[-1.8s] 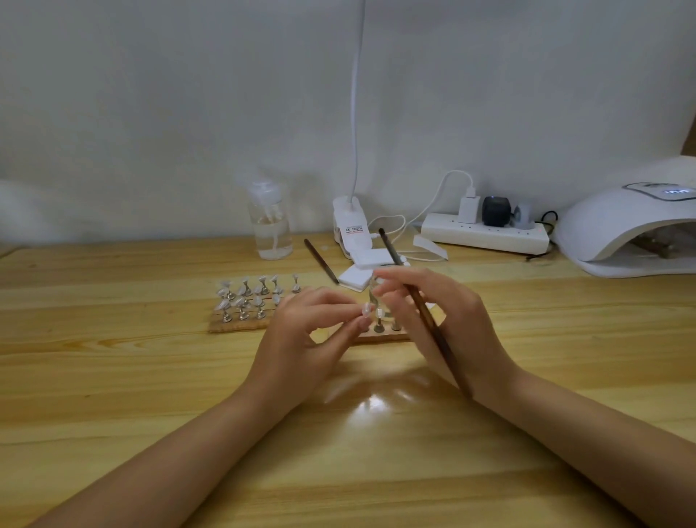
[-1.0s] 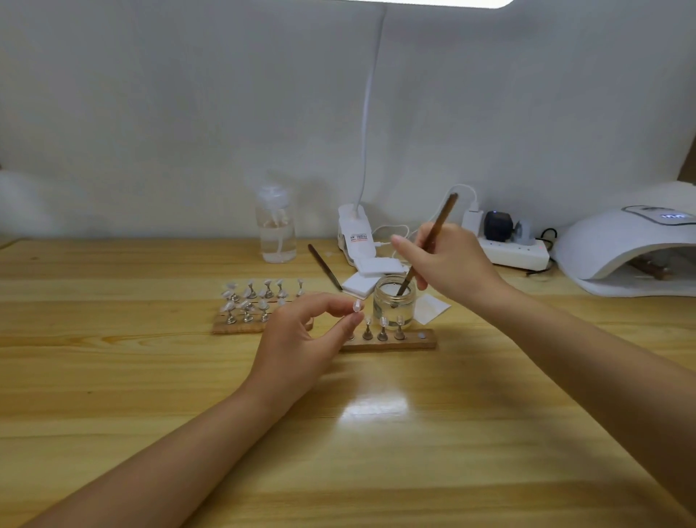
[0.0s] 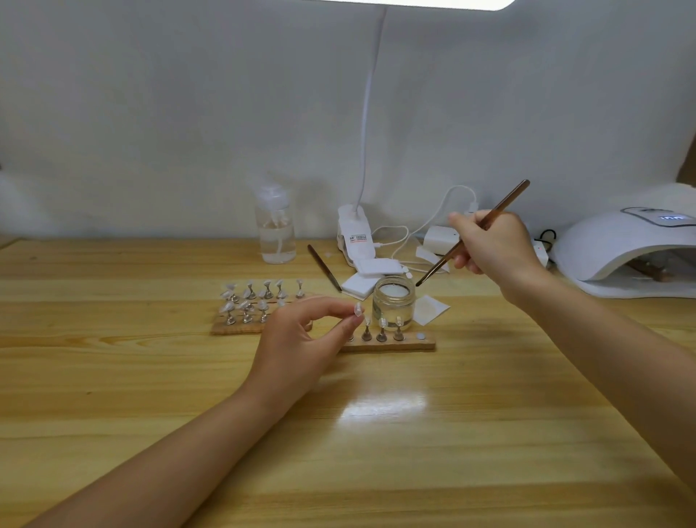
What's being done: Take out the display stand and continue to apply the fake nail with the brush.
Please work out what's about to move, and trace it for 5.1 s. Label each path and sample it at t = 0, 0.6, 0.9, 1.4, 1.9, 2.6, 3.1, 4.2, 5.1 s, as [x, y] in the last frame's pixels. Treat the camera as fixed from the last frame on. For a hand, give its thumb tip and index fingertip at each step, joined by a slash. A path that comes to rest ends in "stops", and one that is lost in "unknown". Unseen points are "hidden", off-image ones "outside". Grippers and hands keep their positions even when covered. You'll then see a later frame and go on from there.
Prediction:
brown-handled nail brush: [473, 232] [483, 243] [466, 290] [459, 337] [454, 338] [463, 342] [460, 339] [453, 338] [461, 343]
right hand: [451, 212]/[458, 240] [465, 218]/[468, 246] [432, 250]/[414, 258] [423, 295]/[393, 313] [420, 299]/[390, 313] [427, 300]/[395, 326] [428, 299]/[392, 320] [423, 300]/[390, 319] [422, 298]/[393, 317]

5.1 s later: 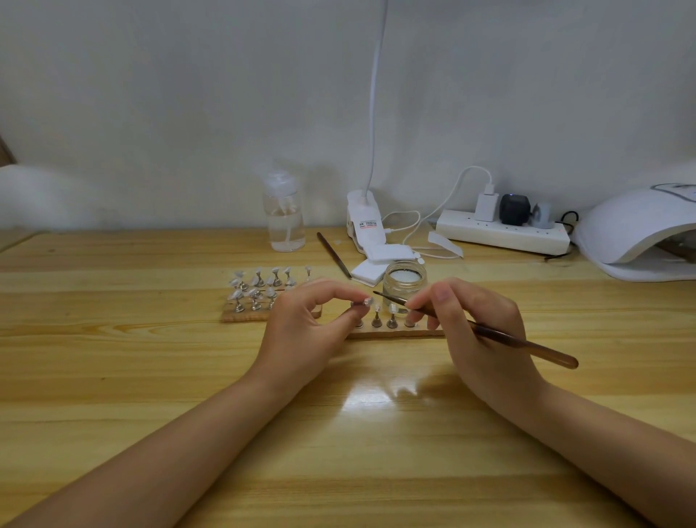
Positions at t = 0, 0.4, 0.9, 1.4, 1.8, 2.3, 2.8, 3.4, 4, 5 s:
left hand: [369, 308]/[377, 299] [370, 308]/[378, 297] [369, 307]/[377, 296] [368, 308]/[376, 297] [370, 308]/[376, 299] [370, 309]/[376, 298] [370, 308]/[376, 298] [365, 303]/[376, 293] [364, 301]/[373, 285] [368, 306]/[377, 294]
right hand: [434, 280]/[404, 302] [427, 290]/[397, 316] [433, 286]/[402, 315] [430, 286]/[402, 314] [438, 282]/[407, 308] [439, 284]/[405, 312] [442, 280]/[408, 308] [439, 279]/[408, 299] [437, 283]/[402, 311] [431, 285]/[397, 311]

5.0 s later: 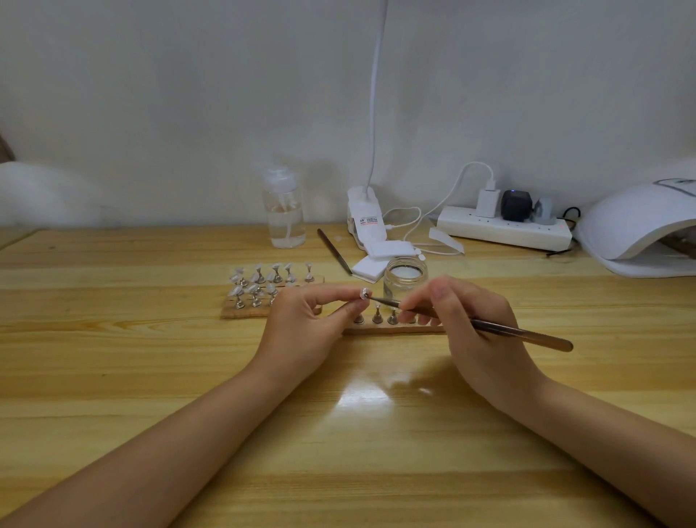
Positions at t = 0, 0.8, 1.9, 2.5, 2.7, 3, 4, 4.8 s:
brown-handled nail brush: [470, 322] [475, 321] [490, 317] [438, 323] [443, 320] [477, 295] [479, 335] [470, 333]
small metal peg with fake nail: [364, 295] [364, 294] [366, 293] [389, 314] [394, 310] [424, 299] hidden hidden
left hand: [369, 302]/[377, 289] [366, 298]/[378, 289] [371, 300]/[379, 289] [395, 320]/[401, 293] [407, 330]/[401, 298] [388, 326]/[374, 261] [380, 328]/[382, 276] [380, 330]/[381, 278]
right hand: [432, 280]/[398, 306] [437, 276]/[406, 298] [455, 264]/[418, 287] [384, 318]/[391, 294] [386, 312]/[395, 289] [422, 291]/[429, 268] [454, 278]/[393, 293] [410, 293]/[386, 313]

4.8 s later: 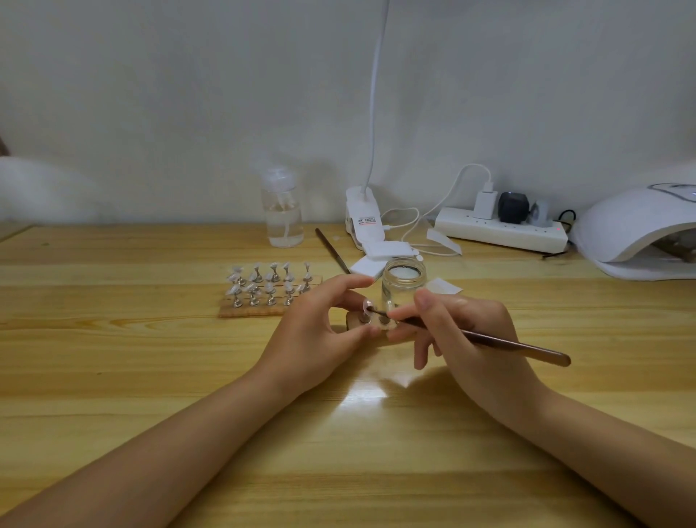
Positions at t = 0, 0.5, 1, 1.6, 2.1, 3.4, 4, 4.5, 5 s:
brown-handled nail brush: [469, 334] [481, 336] [491, 325] [493, 318] [504, 317] [528, 296] [530, 297] [546, 276] [466, 313]
wooden nail display stand: [397, 330] [399, 327] [397, 324] [394, 325] [393, 324] [394, 322] [396, 322] [395, 321] [396, 309]
small metal peg with fake nail: hidden hidden hidden hidden hidden [427, 310] [427, 310] [427, 309] [430, 296]
left hand: [378, 330]/[380, 278] [379, 330]/[379, 282] [378, 327]/[378, 283] [373, 327]/[373, 288] [371, 326]/[374, 288] [369, 326]/[372, 287] [369, 326]/[372, 286] [369, 325]/[373, 288] [369, 315]/[366, 270]
right hand: [410, 294]/[385, 314] [434, 286]/[394, 322] [446, 265]/[408, 306] [444, 264]/[412, 317] [463, 267]/[420, 314] [492, 249]/[451, 297] [490, 250]/[449, 289] [512, 229]/[482, 241] [455, 293]/[442, 277]

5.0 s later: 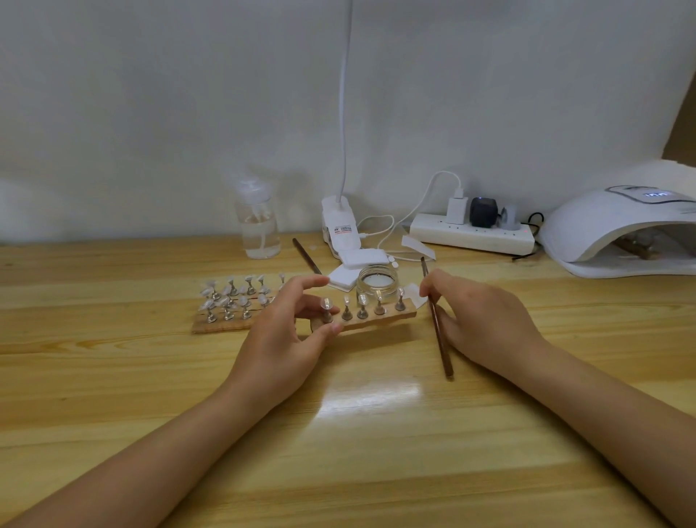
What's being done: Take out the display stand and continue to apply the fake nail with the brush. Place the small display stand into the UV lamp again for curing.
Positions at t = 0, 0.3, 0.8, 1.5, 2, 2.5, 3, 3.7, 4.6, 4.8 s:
brown-handled nail brush: [437, 318] [419, 313] stops
wooden nail display stand: [364, 318] [364, 315] [370, 315] [556, 238] [611, 266] [675, 281] [642, 256] [630, 249] [625, 252] [625, 252]
small metal peg with fake nail: [400, 303] [402, 300] [411, 301] [605, 212] [659, 259] outside hidden hidden hidden hidden
left hand: [342, 325]/[336, 281] [342, 323]/[337, 279] [345, 324]/[342, 283] [533, 241]/[512, 198] [583, 252]/[566, 206] [592, 258]/[567, 217] [596, 264]/[595, 230] [633, 201]/[642, 180] [646, 184]/[634, 190] [640, 149]/[635, 136]
right hand: [427, 299]/[414, 283] [426, 299]/[401, 287] [438, 296]/[409, 278] [593, 229]/[575, 202] [640, 275]/[637, 268] outside [645, 260]/[663, 274] [614, 242]/[644, 247] outside outside

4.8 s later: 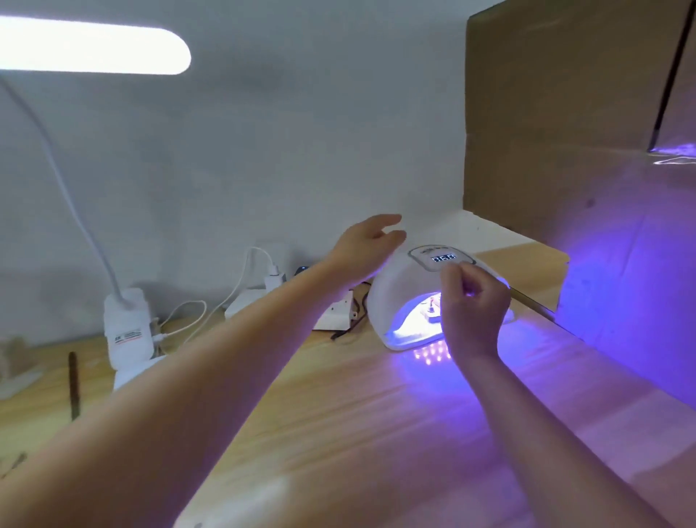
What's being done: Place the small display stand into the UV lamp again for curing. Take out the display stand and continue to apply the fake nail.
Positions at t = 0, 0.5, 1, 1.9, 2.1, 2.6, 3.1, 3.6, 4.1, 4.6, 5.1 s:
brown-handled nail brush: [180, 465] [180, 465] [180, 465] [180, 465] [180, 465] [180, 465] [180, 465] [180, 465] [180, 465] [177, 454] [191, 368]
wooden nail display stand: outside outside outside outside outside outside outside [89, 519] outside outside outside
left hand: [403, 229]/[404, 212] [144, 333]/[145, 378] outside outside outside outside outside outside [24, 527]/[29, 503] [21, 527]/[19, 523] outside/[79, 457]
right hand: [445, 272]/[464, 297] [214, 382]/[258, 411] outside outside outside outside outside [135, 512]/[157, 516] [159, 447]/[166, 473] [157, 423]/[168, 443] [162, 348]/[152, 325]

